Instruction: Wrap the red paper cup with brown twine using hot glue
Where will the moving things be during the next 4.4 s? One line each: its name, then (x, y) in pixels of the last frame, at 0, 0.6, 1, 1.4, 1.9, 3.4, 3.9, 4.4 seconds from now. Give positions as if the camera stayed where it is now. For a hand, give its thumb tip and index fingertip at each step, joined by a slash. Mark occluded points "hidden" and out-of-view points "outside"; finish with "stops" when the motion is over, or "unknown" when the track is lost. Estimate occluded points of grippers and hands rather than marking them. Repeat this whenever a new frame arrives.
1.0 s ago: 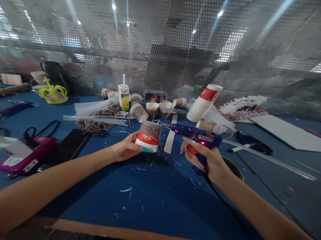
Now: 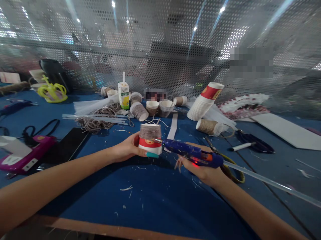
blue hot glue gun: (195, 154) (194, 155) (194, 155) (195, 155) (195, 155) (192, 156) (201, 143) (187, 145)
right hand: (177, 155)/(180, 162) (177, 156)/(181, 164) (177, 158)/(184, 165) (178, 157)/(185, 165) (179, 157)/(186, 166) (177, 158)/(181, 166) (184, 142)/(189, 148) (188, 153)/(195, 139)

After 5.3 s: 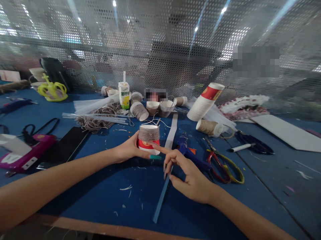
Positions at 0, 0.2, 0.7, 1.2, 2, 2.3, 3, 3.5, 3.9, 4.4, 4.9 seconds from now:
red paper cup partly wrapped in twine: (149, 140) (149, 139) (149, 140) (149, 141) (150, 144) (151, 145) (151, 144) (151, 141) (137, 124) (115, 114) (115, 114)
left hand: (154, 158)/(152, 136) (153, 157)/(152, 136) (154, 158)/(153, 137) (151, 161)/(155, 140) (150, 165)/(157, 144) (150, 165)/(158, 145) (148, 162)/(158, 142) (153, 155)/(152, 134) (143, 135)/(134, 119) (124, 114)/(112, 115) unknown
right hand: (171, 176)/(167, 169) (173, 172)/(172, 165) (175, 170)/(178, 158) (183, 167)/(181, 153) (190, 166)/(181, 150) (184, 176)/(177, 155) (183, 168)/(176, 149) (183, 161)/(184, 149) (180, 147)/(178, 142) (129, 129)/(130, 123) (136, 125)/(137, 121)

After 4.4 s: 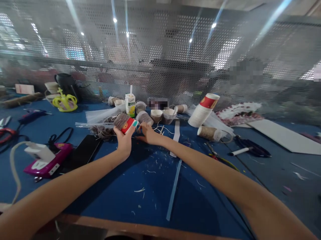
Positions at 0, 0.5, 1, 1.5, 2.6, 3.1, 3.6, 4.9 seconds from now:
red paper cup partly wrapped in twine: (125, 124) (126, 124) (126, 124) (128, 125) (140, 126) (137, 126) (135, 124) (145, 129)
strand of brown twine: hidden hidden (145, 131) (143, 135) (160, 124) (182, 113) (208, 111) (160, 132)
right hand: (137, 136)/(138, 132) (143, 133)/(144, 129) (143, 136)/(142, 128) (142, 141)/(142, 136) (163, 122)/(163, 120) (186, 103)/(194, 101) (218, 96)/(212, 99) (160, 134)/(158, 133)

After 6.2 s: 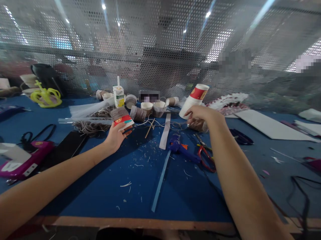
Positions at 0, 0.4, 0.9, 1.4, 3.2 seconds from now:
red paper cup partly wrapped in twine: (122, 119) (133, 125) (123, 126) (125, 124) (125, 124)
strand of brown twine: (178, 125) (175, 122) (160, 124) (156, 119) (161, 113)
left hand: (126, 123)/(124, 119) (139, 135)/(130, 121) (132, 133)/(115, 118) (144, 144)/(140, 127) (151, 101)/(155, 96)
right hand: (186, 121)/(182, 117) (180, 118)/(178, 118) (163, 127)/(159, 123) (164, 115)/(159, 115) (173, 113)/(171, 116)

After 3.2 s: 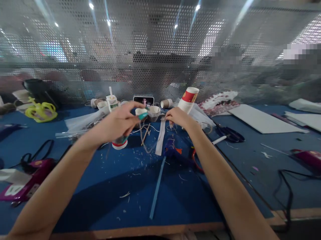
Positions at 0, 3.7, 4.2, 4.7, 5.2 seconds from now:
strand of brown twine: (153, 121) (143, 137) (145, 150) (148, 145) (145, 149)
right hand: (166, 118)/(164, 121) (168, 102)/(165, 97) (172, 130)/(163, 117) (164, 104)/(171, 109) (162, 121)/(152, 133)

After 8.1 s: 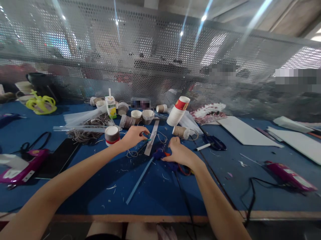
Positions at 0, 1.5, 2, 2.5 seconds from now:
strand of brown twine: (135, 151) (135, 152) (126, 149) (136, 150)
left hand: (146, 136)/(148, 135) (148, 123)/(159, 127) (156, 141)/(162, 132) (144, 131)/(147, 127)
right hand: (163, 159)/(168, 149) (164, 133)/(157, 134) (154, 142)/(154, 149) (166, 131)/(167, 140)

